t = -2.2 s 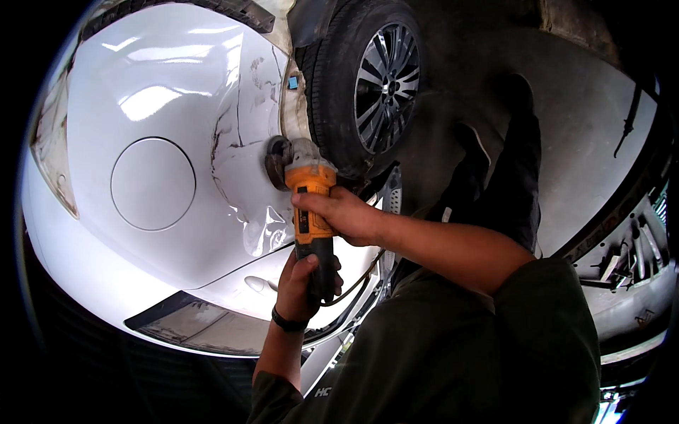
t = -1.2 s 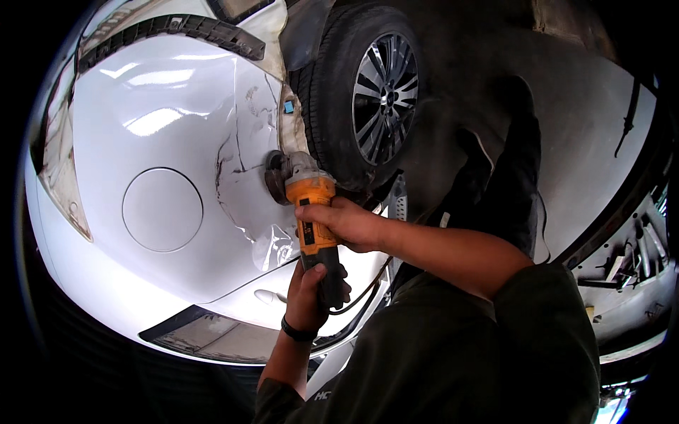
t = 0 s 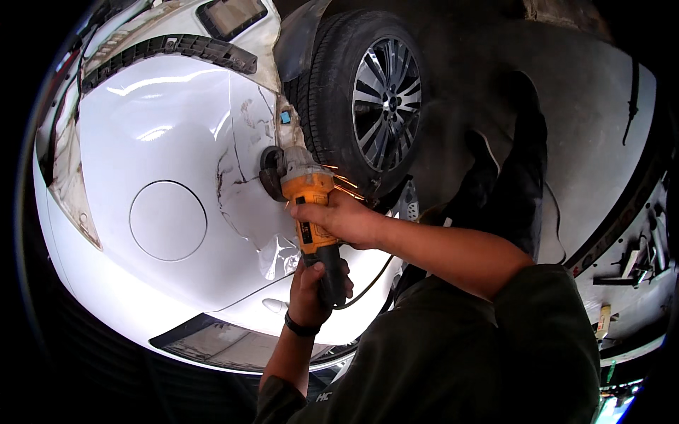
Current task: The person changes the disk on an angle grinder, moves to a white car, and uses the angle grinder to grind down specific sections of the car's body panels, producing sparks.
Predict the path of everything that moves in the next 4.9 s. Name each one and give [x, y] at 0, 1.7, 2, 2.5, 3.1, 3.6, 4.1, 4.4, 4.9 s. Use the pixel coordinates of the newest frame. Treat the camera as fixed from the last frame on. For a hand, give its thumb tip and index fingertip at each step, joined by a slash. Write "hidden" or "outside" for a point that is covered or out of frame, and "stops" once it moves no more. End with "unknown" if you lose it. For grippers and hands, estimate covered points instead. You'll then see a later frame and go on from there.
orange and black angle grinder: [311, 217] [298, 193] [295, 189] [303, 211] [308, 222] [316, 223] [301, 192] [295, 182] [296, 182]
left hand: [316, 261]/[334, 253] [297, 243]/[309, 229] [294, 239]/[304, 223] [303, 261]/[314, 247] [314, 266]/[325, 253] [322, 261]/[333, 253] [299, 239]/[314, 234] [290, 230]/[305, 224] [292, 232]/[305, 223]
right hand: [290, 210]/[294, 206] [282, 177]/[282, 183] [279, 170]/[278, 175] [285, 200]/[287, 203] [291, 210]/[294, 208] [301, 209]/[303, 214] [284, 174]/[286, 185] [280, 162]/[280, 172] [281, 163]/[282, 172]

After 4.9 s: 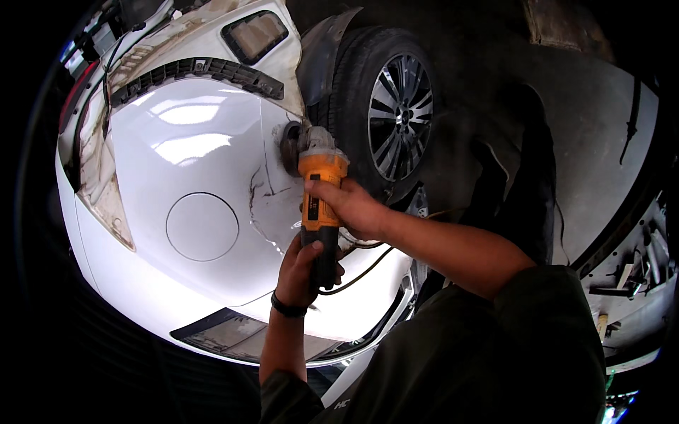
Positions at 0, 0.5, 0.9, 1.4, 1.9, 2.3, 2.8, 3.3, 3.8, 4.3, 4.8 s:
orange and black angle grinder: [320, 198] [322, 194] [323, 205] [329, 225] [336, 237] [340, 244] [346, 249] [351, 256] [359, 261] [369, 268] [403, 264]
left hand: [317, 241]/[326, 233] [317, 236]/[329, 230] [322, 245]/[333, 238] [329, 260]/[343, 255] [336, 271]/[352, 264] [343, 274]/[358, 265] [352, 282]/[365, 272] [359, 288]/[369, 277] [368, 292]/[377, 281] [378, 296]/[388, 285] [408, 294]/[404, 281]
right hand: [308, 183]/[307, 188] [309, 178]/[307, 184] [310, 191]/[310, 195] [316, 213]/[319, 216] [319, 231]/[323, 226] [325, 239]/[327, 232] [331, 246]/[332, 238] [337, 254]/[337, 246] [346, 260]/[347, 253] [355, 270]/[359, 262] [391, 260]/[392, 250]

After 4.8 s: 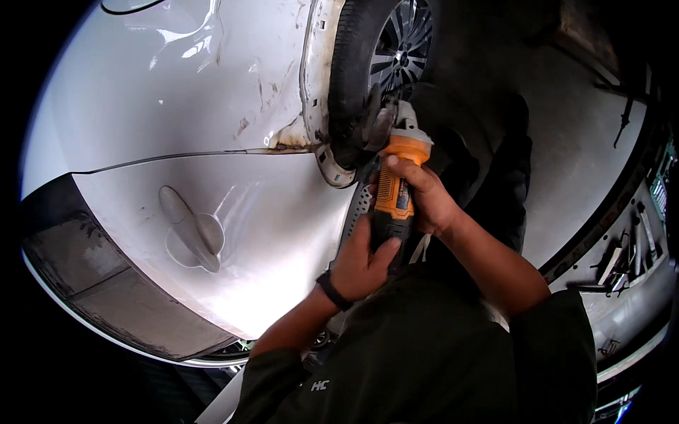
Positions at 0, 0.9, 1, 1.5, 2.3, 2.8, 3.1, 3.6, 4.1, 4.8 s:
orange and black angle grinder: [396, 182] [370, 184] [370, 182] [365, 177] [365, 174] [364, 167] [363, 170] [364, 157] [376, 172] [395, 154]
white car rear door: [228, 244] [253, 226] [253, 226] [249, 228] [243, 232] [241, 234] [239, 236] [236, 240] [237, 246] [246, 241]
left hand: [388, 242]/[379, 223] [176, 224]/[151, 215] [174, 226]/[149, 217] [175, 228]/[149, 218] [176, 228]/[149, 217] [176, 228]/[151, 218] [178, 227]/[151, 217] [176, 228]/[151, 217] [180, 229]/[153, 216] [181, 228]/[157, 213]
right hand: [393, 156]/[380, 159] [365, 200]/[363, 185] [364, 198]/[363, 182] [358, 197]/[359, 173] [359, 191]/[364, 170] [356, 187]/[362, 166] [356, 188]/[363, 169] [354, 174]/[359, 154] [371, 186]/[373, 166] [378, 165]/[385, 137]

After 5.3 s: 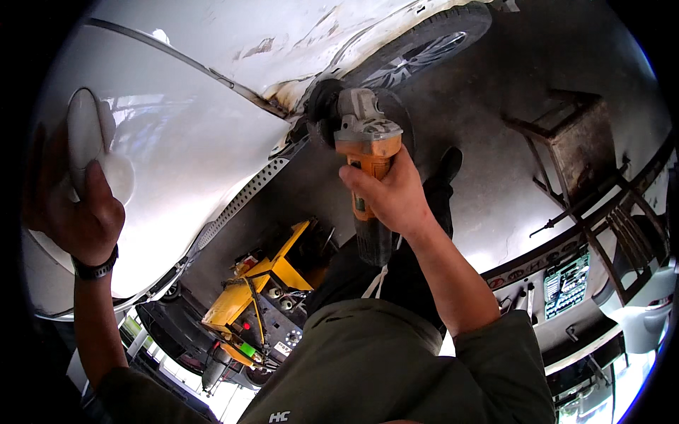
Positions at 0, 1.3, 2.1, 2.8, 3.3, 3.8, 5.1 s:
orange and black angle grinder: [368, 170] [433, 235] [388, 387] [438, 371] [466, 323] [466, 338] [429, 360]
white car rear door: [159, 175] [187, 167] [158, 223] stops
left hand: [85, 167]/[59, 128] [131, 143]/[105, 124] [442, 345]/[411, 323] [429, 349]/[432, 343] [458, 322]/[456, 310] [448, 318]/[450, 310] [345, 326]/[345, 322]
right hand: [347, 173]/[366, 144] [446, 204]/[435, 194] [380, 298]/[383, 292] [435, 369]/[424, 361] [388, 245]/[387, 228] [362, 231]/[363, 223] [197, 290]/[200, 288]

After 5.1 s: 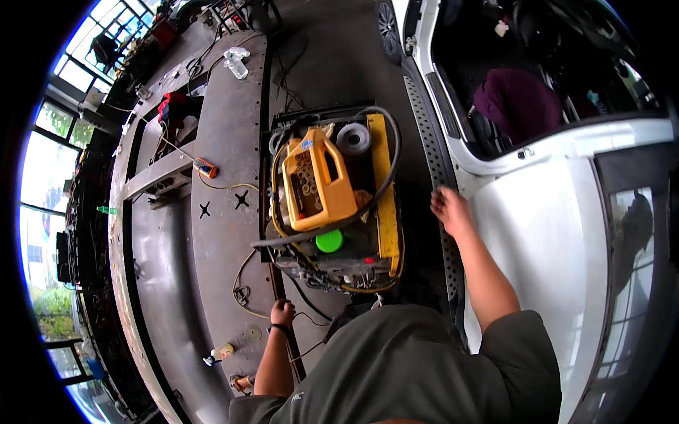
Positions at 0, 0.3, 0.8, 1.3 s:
thick black welding cable with gun: [390, 175] [392, 159] [395, 126] [150, 236]
left hand: [289, 304]/[292, 302] [316, 341]/[316, 339] [253, 309]/[257, 305] [147, 159]/[168, 144]
right hand: [442, 189]/[439, 192] [382, 113]/[386, 127] [400, 109]/[391, 96] [295, 232]/[287, 224]

